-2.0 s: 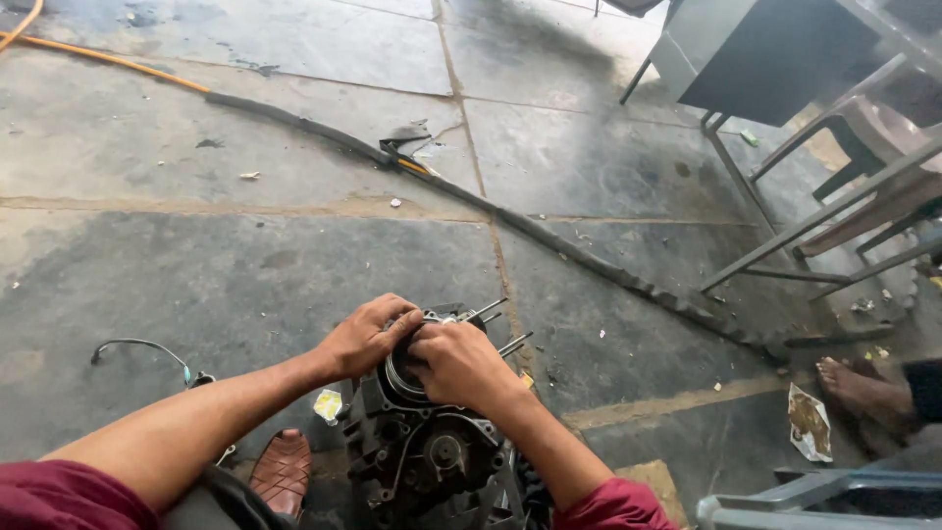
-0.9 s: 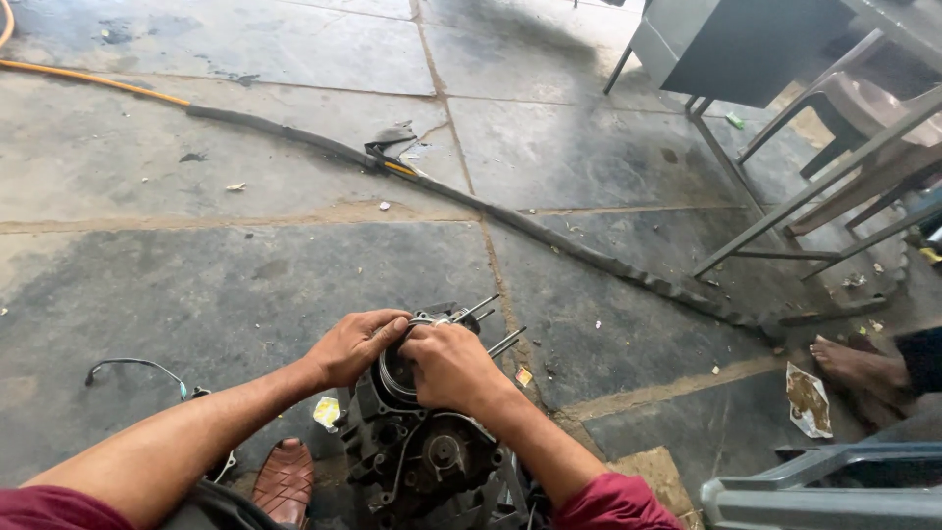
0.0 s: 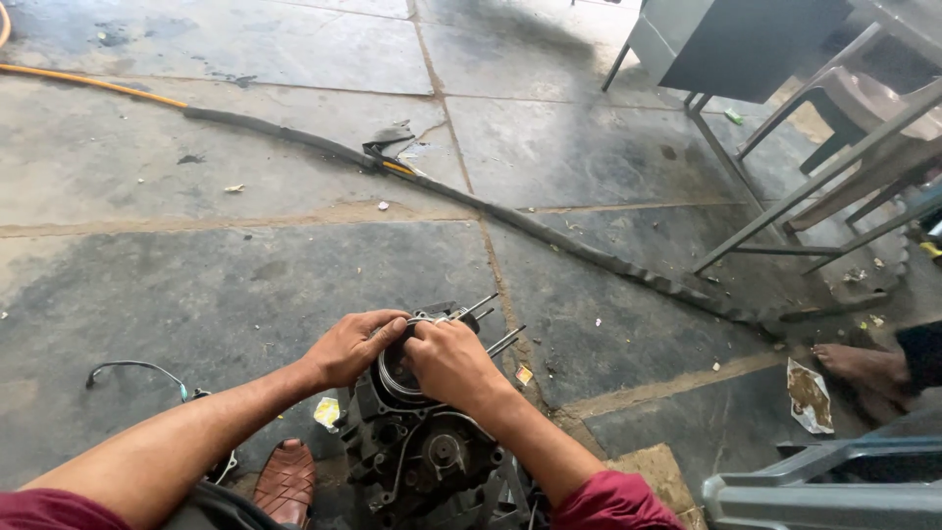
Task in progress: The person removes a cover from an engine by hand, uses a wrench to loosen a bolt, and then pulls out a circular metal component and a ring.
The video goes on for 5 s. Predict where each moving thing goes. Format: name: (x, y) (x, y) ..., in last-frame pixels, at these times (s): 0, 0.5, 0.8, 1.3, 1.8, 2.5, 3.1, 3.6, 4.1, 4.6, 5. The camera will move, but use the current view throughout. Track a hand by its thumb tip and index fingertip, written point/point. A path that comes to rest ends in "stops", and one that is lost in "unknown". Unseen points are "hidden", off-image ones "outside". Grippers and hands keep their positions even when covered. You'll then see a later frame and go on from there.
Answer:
left hand: (402, 323)/(409, 320) (401, 324)/(408, 318) (400, 324)/(408, 318) (401, 325)/(407, 317) (401, 325)/(408, 316) (400, 326)/(407, 318) (400, 325)/(406, 319) (402, 330)/(406, 318) (381, 350)/(394, 343) (382, 366)/(406, 347) (384, 365)/(405, 348)

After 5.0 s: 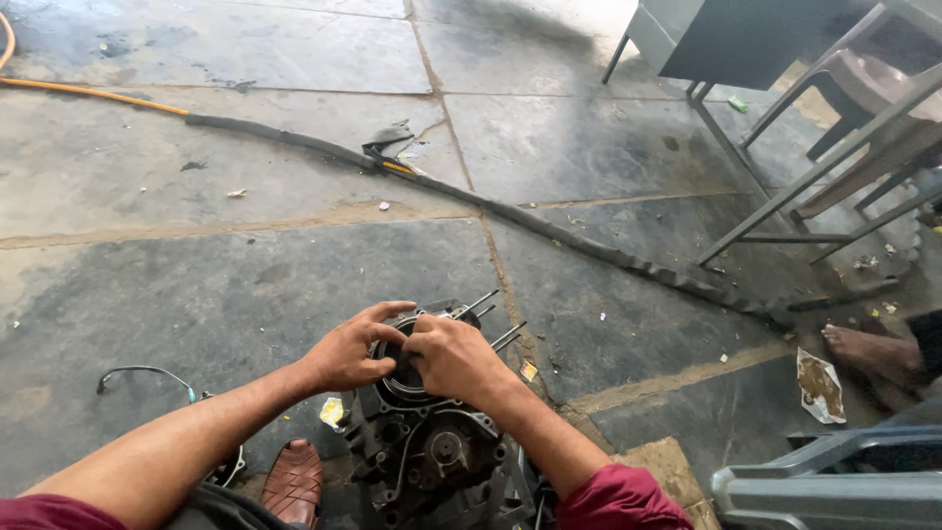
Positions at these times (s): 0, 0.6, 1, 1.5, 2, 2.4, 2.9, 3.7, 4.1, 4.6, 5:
left hand: (386, 366)/(407, 348) (400, 369)/(412, 352) stops

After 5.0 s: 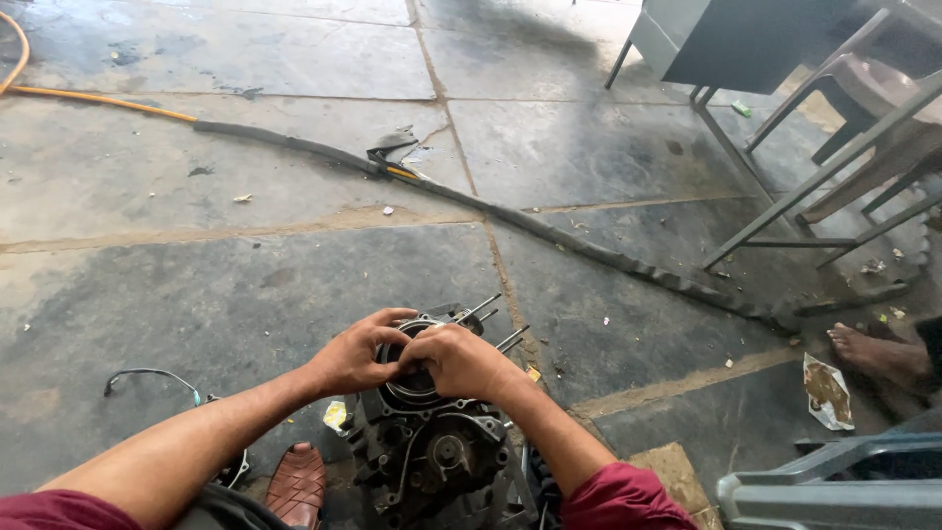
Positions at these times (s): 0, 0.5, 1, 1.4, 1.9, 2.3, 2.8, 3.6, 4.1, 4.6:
left hand: (410, 371)/(414, 352) (408, 369)/(413, 349) (394, 369)/(412, 351) (400, 368)/(413, 347) (392, 368)/(411, 353) (394, 368)/(411, 349) (388, 367)/(410, 348) (408, 409)/(410, 312) stops
right hand: (426, 364)/(403, 365) (404, 368)/(409, 349) (424, 364)/(406, 362) (408, 365)/(414, 353) (411, 369)/(405, 358) (408, 366)/(410, 351) (406, 366)/(422, 349) (402, 368)/(424, 342) (407, 373)/(420, 349) (412, 376)/(419, 344)

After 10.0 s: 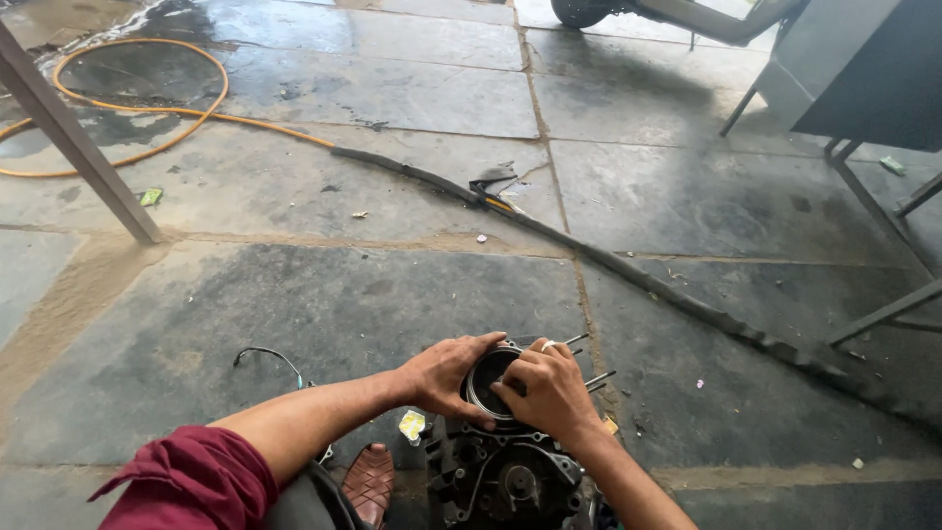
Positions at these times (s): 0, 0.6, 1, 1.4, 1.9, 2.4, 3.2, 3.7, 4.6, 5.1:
right hand: (499, 391)/(508, 384) (502, 388)/(511, 382) (501, 386)/(514, 384) (499, 386)/(516, 383) (505, 389)/(516, 385) (507, 387)/(507, 377) (498, 411)/(498, 389) (497, 413)/(496, 395) (497, 395)/(507, 387) (500, 403)/(496, 391)

